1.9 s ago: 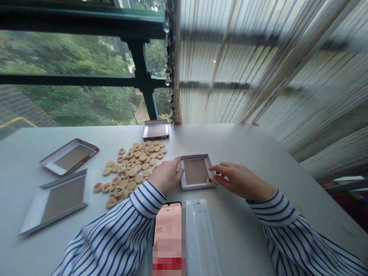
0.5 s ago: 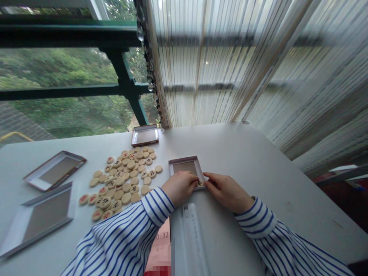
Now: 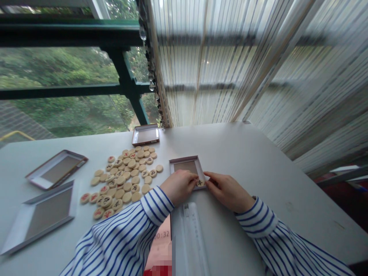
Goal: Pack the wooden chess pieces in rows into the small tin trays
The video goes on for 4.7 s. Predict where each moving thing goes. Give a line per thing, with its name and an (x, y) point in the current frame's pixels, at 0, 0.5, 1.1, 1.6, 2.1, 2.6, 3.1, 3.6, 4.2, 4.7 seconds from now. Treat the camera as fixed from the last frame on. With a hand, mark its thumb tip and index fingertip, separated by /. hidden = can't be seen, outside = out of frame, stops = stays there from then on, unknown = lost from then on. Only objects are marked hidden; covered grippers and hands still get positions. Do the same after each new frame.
round wooden chess piece with black character: (145, 174) (145, 174) hidden hidden hidden hidden hidden hidden (143, 164) (143, 161)
left hand: (198, 180)/(201, 182) (168, 177)/(172, 172) (170, 180)/(174, 173) (145, 172)/(147, 166) (131, 165)/(134, 158) (140, 172)/(148, 163) (143, 177)/(150, 166) (145, 177)/(150, 170) (147, 169)/(148, 164) (147, 166)/(148, 161)
right hand: (208, 182)/(201, 174) (207, 182)/(200, 174) (205, 180)/(199, 172) (209, 175)/(205, 168) (195, 163)/(190, 159) (162, 159)/(159, 155) (160, 163)/(158, 160) (161, 164)/(159, 159) (163, 161)/(160, 156) (166, 159)/(163, 154)

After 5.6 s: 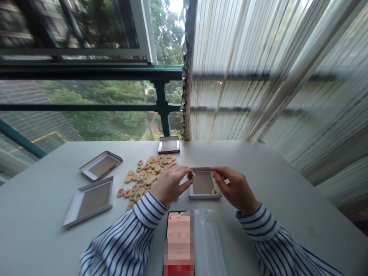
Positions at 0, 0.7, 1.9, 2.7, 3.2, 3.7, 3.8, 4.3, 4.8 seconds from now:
round wooden chess piece with black character: (190, 176) (200, 184) (202, 187) (202, 188) (203, 188) (201, 186) stops
left hand: (192, 181)/(194, 175) (201, 189)/(203, 180) (202, 192)/(201, 183) (199, 189)/(200, 183) (200, 190)/(202, 186) (198, 187)/(200, 184) (198, 188)/(200, 183) (201, 191)/(202, 183) (199, 188)/(198, 185)
right hand: (216, 175)/(211, 171) (211, 184)/(208, 183) (206, 188)/(203, 184) (206, 187)/(204, 186) (206, 187)/(204, 186) (207, 186)/(204, 185) (207, 187)/(203, 185) (207, 187)/(202, 184) (205, 189)/(202, 185)

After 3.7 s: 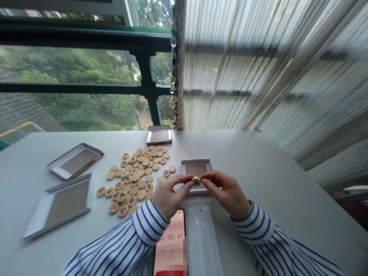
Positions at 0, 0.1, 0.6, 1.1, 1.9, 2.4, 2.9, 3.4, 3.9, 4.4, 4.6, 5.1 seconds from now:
round wooden chess piece with black character: (196, 182) (196, 181) (197, 182) (194, 181) (196, 183) (197, 183) (200, 181) (205, 179) (204, 179) (201, 182) (200, 183) (203, 184)
left hand: (192, 183)/(195, 179) (192, 184)/(195, 178) (196, 187)/(196, 178) (194, 184)/(193, 181) (195, 182)/(195, 181) (194, 182)/(196, 181) (200, 187)/(200, 176) (205, 184)/(206, 175) (206, 184)/(208, 178) (200, 185)/(202, 181) (199, 186)/(201, 181) (203, 187)/(202, 183)
right hand: (203, 181)/(199, 180) (202, 183)/(198, 180) (202, 182)/(197, 180) (200, 185)/(197, 181) (201, 185)/(196, 182) (202, 189)/(198, 180) (206, 188)/(200, 179) (211, 184)/(205, 176) (209, 185)/(205, 179) (219, 170)/(214, 166) (220, 170)/(215, 166) (216, 175)/(212, 171)

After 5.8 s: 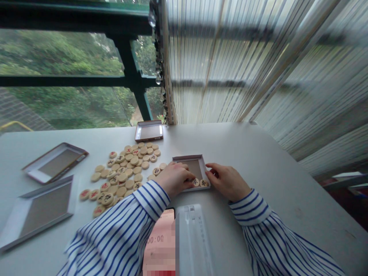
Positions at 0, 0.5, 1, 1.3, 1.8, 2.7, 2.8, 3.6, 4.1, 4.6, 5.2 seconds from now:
left hand: (194, 185)/(194, 182) (195, 185)/(195, 182) (195, 181)/(195, 183) (196, 183)/(195, 183) (197, 182)/(194, 184) (200, 180)/(201, 182) (201, 182)/(201, 183) (202, 183)/(202, 185) (196, 177)/(192, 183) (196, 179)/(191, 185) (196, 179)/(191, 186)

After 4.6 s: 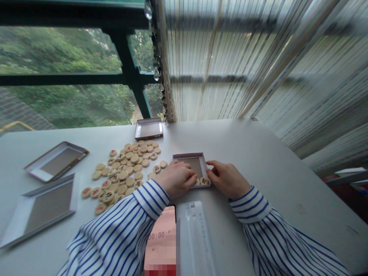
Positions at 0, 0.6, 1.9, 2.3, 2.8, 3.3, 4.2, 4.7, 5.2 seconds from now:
left hand: (197, 176)/(192, 182) (197, 176)/(191, 184) (148, 163)/(151, 161) (133, 166)/(137, 164) (121, 172)/(125, 167) (114, 182)/(120, 176) (121, 184)/(127, 177) (122, 185)/(126, 178) (118, 181)/(124, 173)
right hand: (208, 170)/(204, 165) (208, 170)/(204, 165) (210, 168)/(206, 164) (210, 167)/(206, 163) (202, 166)/(201, 161) (163, 176)/(164, 173) (135, 185)/(146, 180) (136, 184)/(148, 181) (137, 180)/(147, 177)

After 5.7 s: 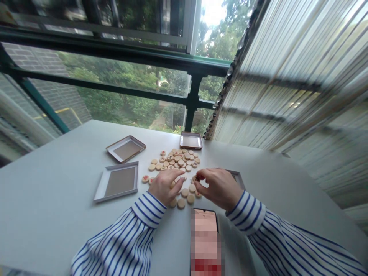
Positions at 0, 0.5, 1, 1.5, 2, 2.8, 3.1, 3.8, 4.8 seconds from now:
round wooden chess piece with black character: (195, 179) (215, 185) (229, 189) (234, 190) (234, 192) stops
left hand: (183, 179)/(186, 174) (197, 182)/(199, 177) (222, 178)/(222, 177) (234, 190)/(233, 190) (233, 191)/(231, 189) (232, 189)/(229, 188) (233, 190)/(230, 185) (235, 192)/(229, 191) (230, 189)/(228, 189)
right hand: (196, 181)/(199, 182) (217, 189)/(214, 185) (231, 195)/(228, 189) (237, 197)/(234, 190) (237, 199)/(236, 191) (240, 197)/(236, 190) (241, 196)/(236, 190) (239, 201)/(235, 191) (236, 199)/(232, 190)

